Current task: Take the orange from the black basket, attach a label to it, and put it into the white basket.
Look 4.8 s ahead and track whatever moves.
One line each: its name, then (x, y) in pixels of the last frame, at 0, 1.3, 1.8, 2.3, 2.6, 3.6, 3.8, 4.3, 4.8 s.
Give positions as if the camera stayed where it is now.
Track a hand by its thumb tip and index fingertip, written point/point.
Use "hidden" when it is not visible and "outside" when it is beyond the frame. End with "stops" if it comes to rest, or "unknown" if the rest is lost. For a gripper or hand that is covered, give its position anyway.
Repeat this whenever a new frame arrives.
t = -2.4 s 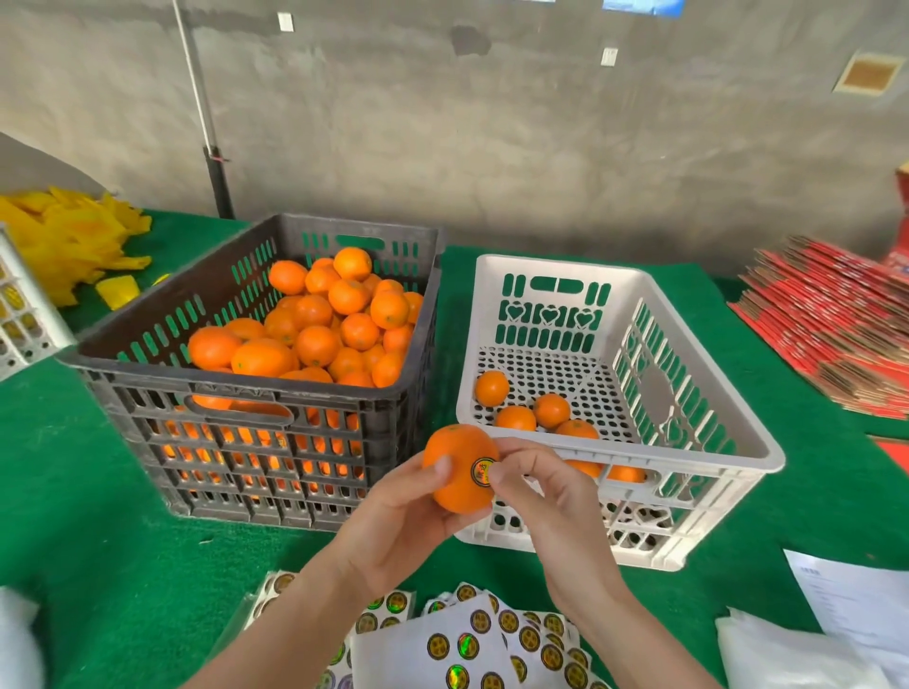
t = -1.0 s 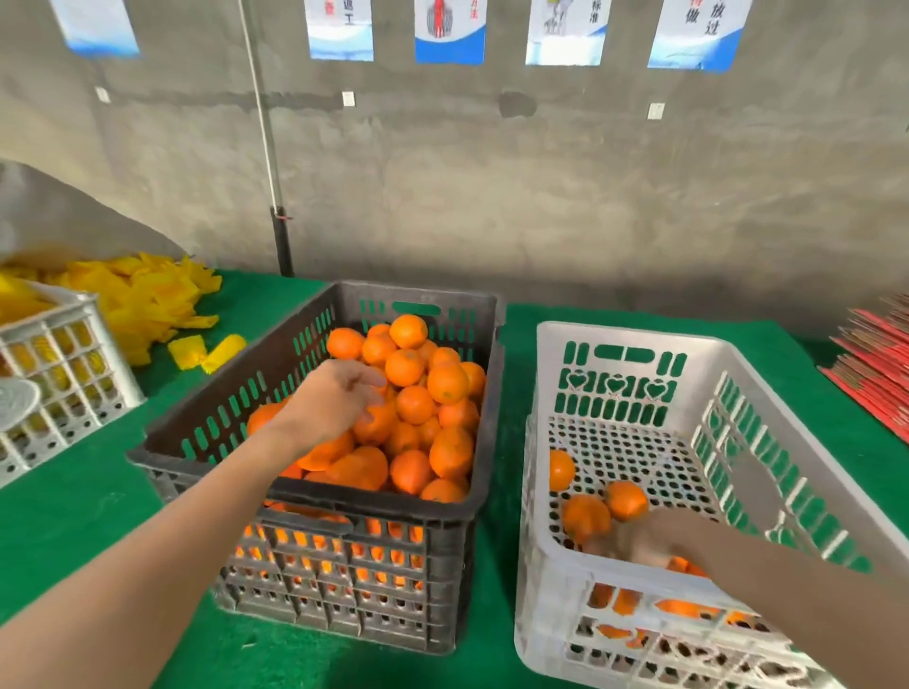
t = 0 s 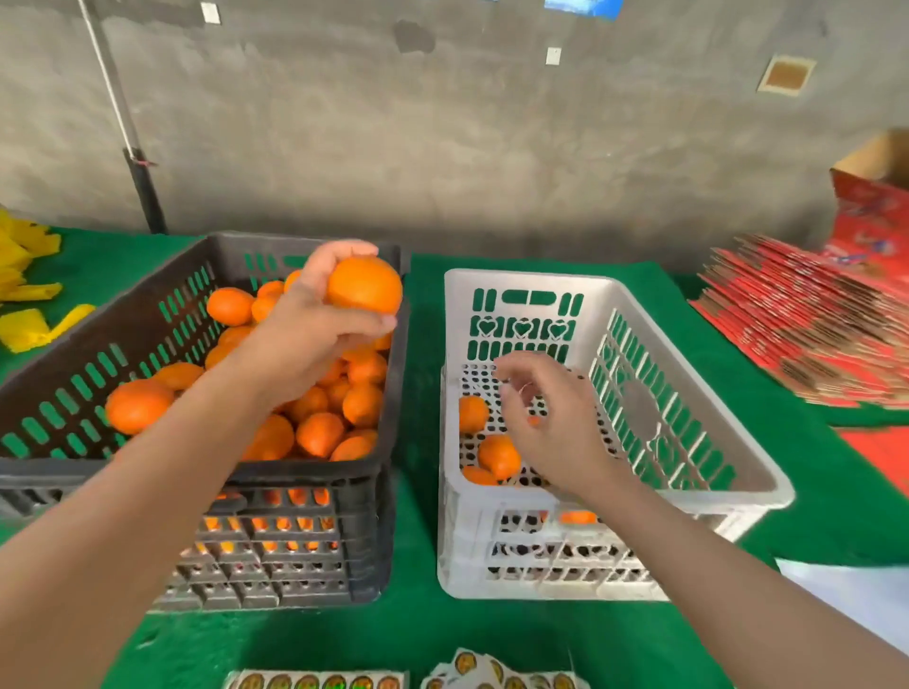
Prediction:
orange: (364, 288) (477, 661) (476, 670) (456, 652) (468, 632) (458, 609) (454, 615) (503, 349) (569, 430)
round holographic sticker: hidden outside outside (538, 653) (531, 660) (484, 621) (480, 633) (518, 347) hidden
left hand: (397, 323)/(384, 253) (510, 674)/(498, 651) outside/(501, 659) (487, 674)/(477, 617) outside/(470, 577) (479, 607)/(472, 535) (467, 603)/(465, 547) (385, 334)/(399, 331) (276, 331)/(299, 328)
right hand: (504, 379)/(492, 364) (501, 651)/(507, 667) (514, 688)/(511, 685) (541, 646)/(537, 658) (528, 645)/(533, 669) (480, 602)/(489, 614) (469, 620)/(476, 605) (468, 385)/(495, 318) (582, 439)/(557, 394)

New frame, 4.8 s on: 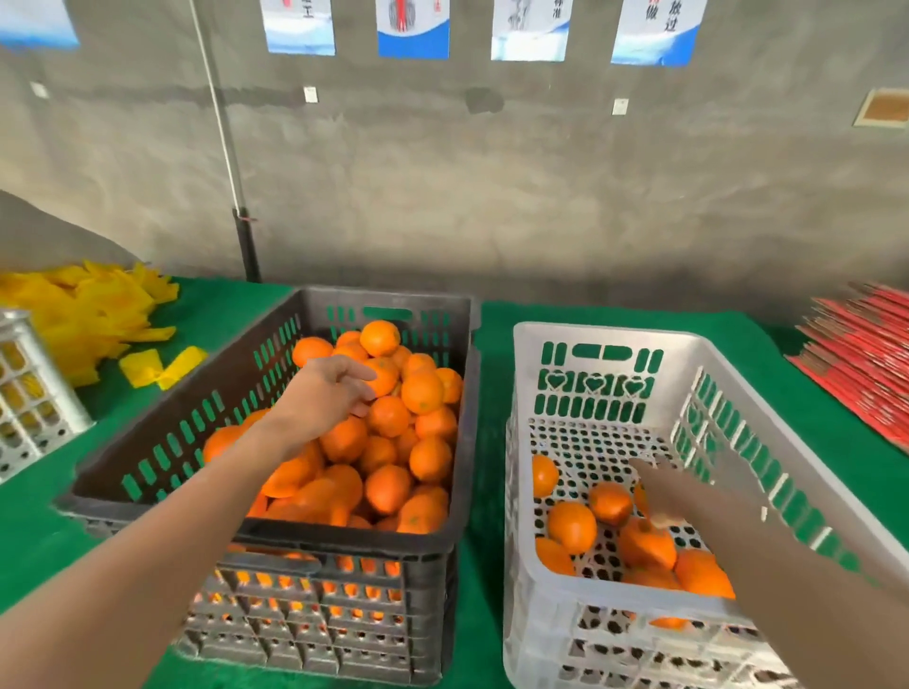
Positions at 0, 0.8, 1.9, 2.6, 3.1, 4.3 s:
orange: (648, 497) (575, 458) stops
orange: hidden (416, 391) (427, 464) outside outside outside
left hand: (353, 382)/(374, 380) (387, 397)/(370, 354) (401, 397)/(435, 431) outside/(473, 664) outside outside/(477, 687)
right hand: (662, 509)/(632, 454) (409, 419)/(404, 371) (391, 434)/(411, 398) outside outside outside

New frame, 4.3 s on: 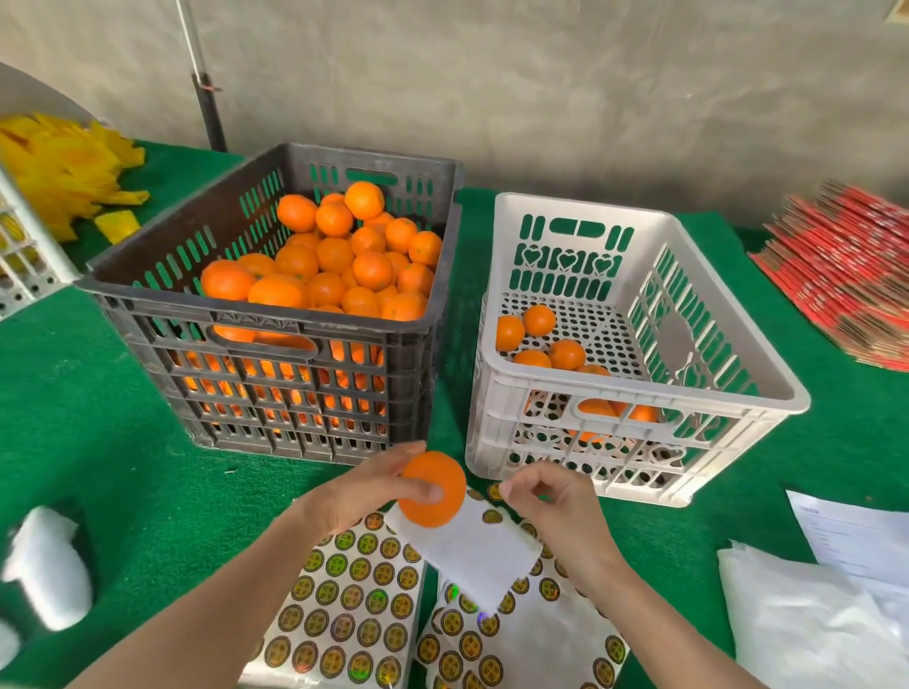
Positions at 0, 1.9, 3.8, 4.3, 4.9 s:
orange: (430, 489) (558, 356) hidden hidden hidden
orange: hidden (405, 314) (448, 481) (462, 487) (441, 538)
white sticker sheet: (466, 548) (500, 482) (514, 547) (500, 582) (466, 581)
round holographic sticker: hidden hidden (487, 506) (509, 536) (528, 562)
left hand: (443, 495)/(446, 455) (402, 321)/(409, 281) (449, 470)/(474, 462) (456, 481)/(491, 473) (457, 564)/(457, 501)
right hand: (499, 487)/(499, 499) (552, 381)/(537, 339) (573, 502)/(574, 488) (500, 528)/(497, 512) (526, 545)/(528, 558)

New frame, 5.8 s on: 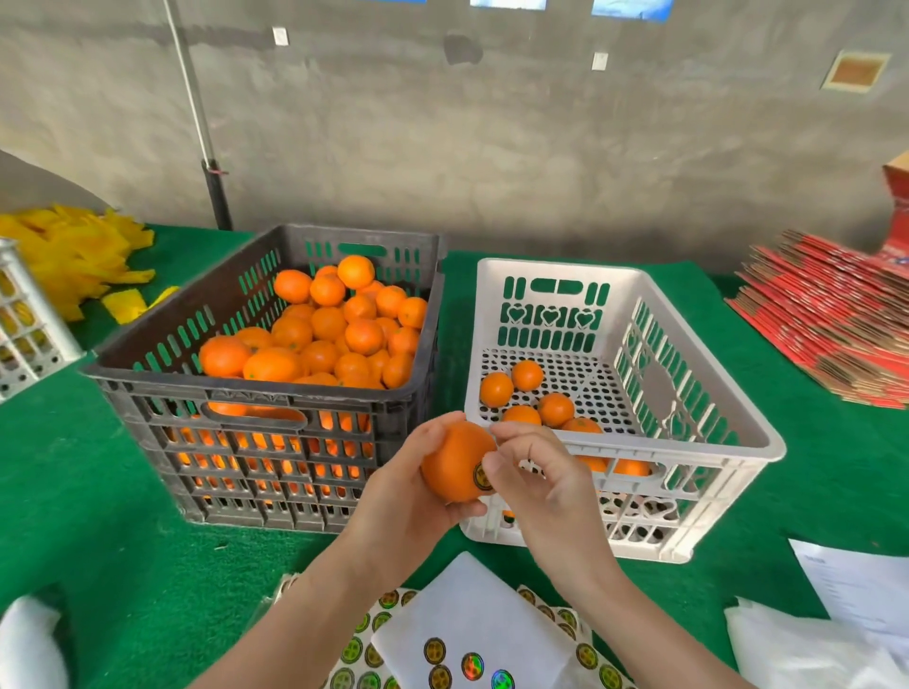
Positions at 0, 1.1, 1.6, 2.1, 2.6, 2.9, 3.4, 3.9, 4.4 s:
orange: (460, 460) (545, 423) hidden hidden hidden hidden hidden hidden hidden
orange: hidden hidden hidden (374, 310) (407, 525) (429, 591) (445, 543) (442, 557) (450, 513)
white sticker sheet: (469, 632) (469, 632) (469, 632) (472, 654) (487, 677) (490, 637) (485, 612) (476, 645) (471, 609)
round holographic sticker: hidden hidden hidden hidden hidden hidden (472, 577) (493, 556) (487, 524)
round holographic sticker: hidden hidden hidden hidden hidden hidden (463, 603) (443, 612) (430, 600)
left hand: (447, 427)/(476, 416) (341, 300)/(356, 295) unknown
right hand: (481, 457)/(478, 474) (562, 438)/(528, 413) (518, 346)/(510, 329) (467, 588)/(453, 587) (449, 580)/(417, 549) (478, 537)/(463, 519) (472, 575)/(473, 566) (502, 560)/(498, 570) (485, 516)/(491, 524)

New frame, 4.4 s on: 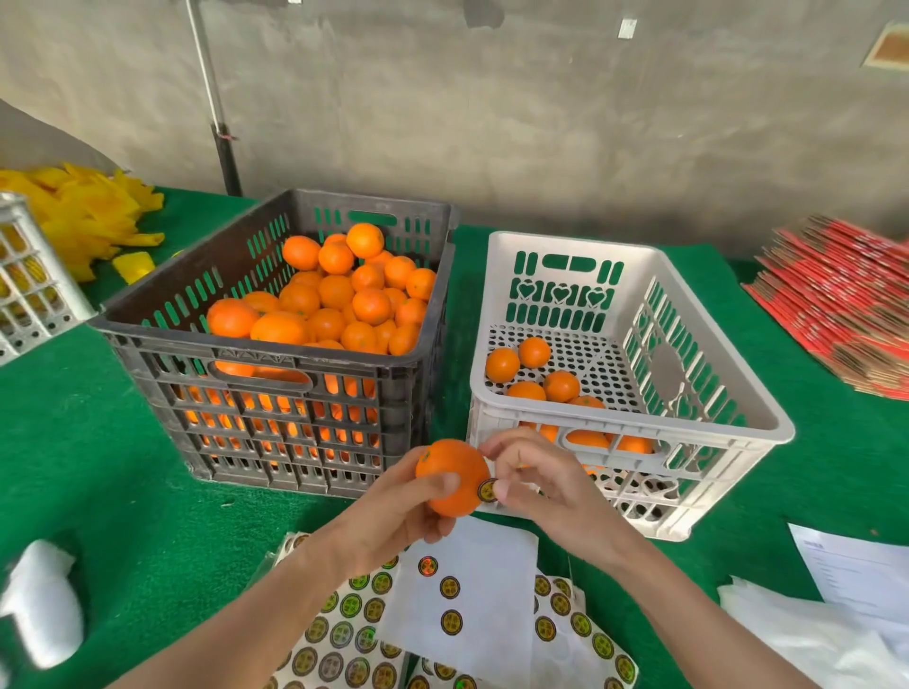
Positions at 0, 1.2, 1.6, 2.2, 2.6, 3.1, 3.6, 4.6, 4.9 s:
orange: (452, 476) (543, 290) (574, 365) (576, 348) stops
orange: hidden hidden hidden (375, 287) (423, 421) (434, 516) (439, 525) (462, 490) (465, 490)
white sticker sheet: (462, 599) (462, 599) (462, 599) (463, 594) (468, 610) (475, 598) (477, 620) (471, 572) (471, 572)
round holographic sticker: (489, 490) (553, 296) hidden hidden hidden hidden hidden hidden hidden
round holographic sticker: (428, 565) (428, 565) (427, 563) (427, 560) (430, 575) (456, 554) (474, 551) (474, 490) (467, 493)
left hand: (463, 489)/(465, 453) (381, 251)/(393, 256) unknown
right hand: (487, 482)/(492, 490) (521, 315)/(540, 257) (578, 380)/(573, 345) (433, 493)/(427, 484) (459, 527)/(462, 527) (474, 522)/(484, 522) (479, 550)/(481, 564) (475, 472)/(476, 489) (469, 486)/(483, 491)

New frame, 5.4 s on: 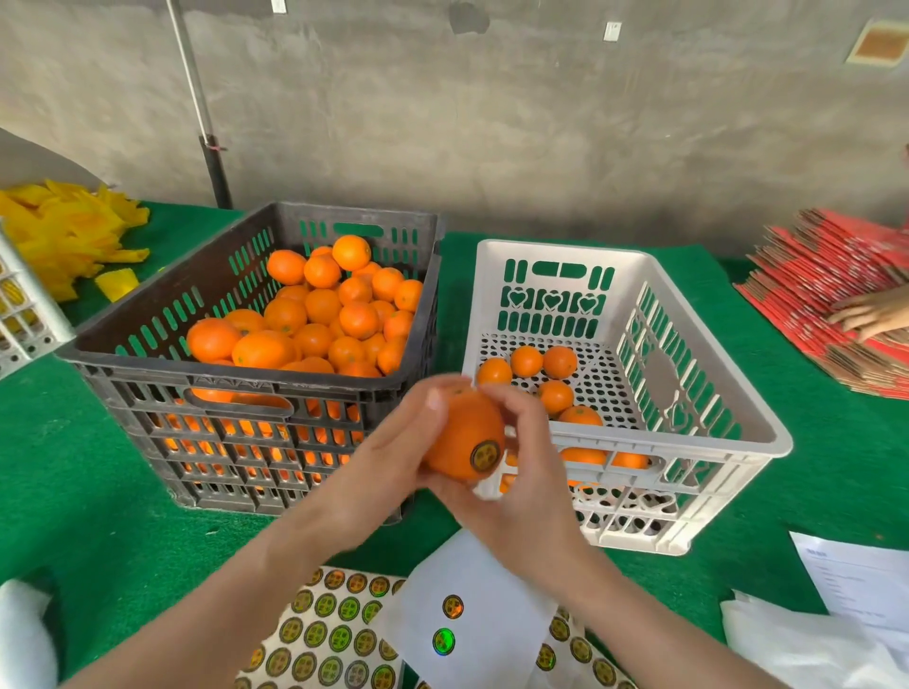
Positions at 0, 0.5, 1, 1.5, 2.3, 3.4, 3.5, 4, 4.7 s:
orange: (464, 435) (600, 398) (598, 372) stops
orange: (263, 351) (263, 351) (263, 351) (259, 342) (395, 527) (453, 551) (442, 549) (441, 568) (446, 500)
white sticker sheet: (462, 618) (462, 618) (462, 618) (462, 618) (506, 646) (505, 621) (499, 622) (494, 646) (474, 645)
round holographic sticker: (484, 456) (536, 421) (575, 395) (606, 374) stops
round holographic sticker: hidden hidden hidden hidden hidden (490, 581) (483, 580) (505, 579) (486, 428)
left hand: (449, 389)/(484, 382) (350, 329)/(373, 327) (277, 289)/(291, 279) (272, 362)/(298, 325) (432, 553)/(412, 511) (461, 550)/(469, 524) (453, 546)/(461, 522) (451, 568)/(459, 536) (427, 446)/(477, 479)
right hand: (417, 481)/(464, 390) (594, 386)/(599, 364) (471, 307)/(467, 290) (370, 328)/(356, 312) (457, 548)/(429, 534) (500, 549)/(496, 503) (503, 558)/(501, 532) (508, 575)/(510, 583) (443, 522)/(478, 441)

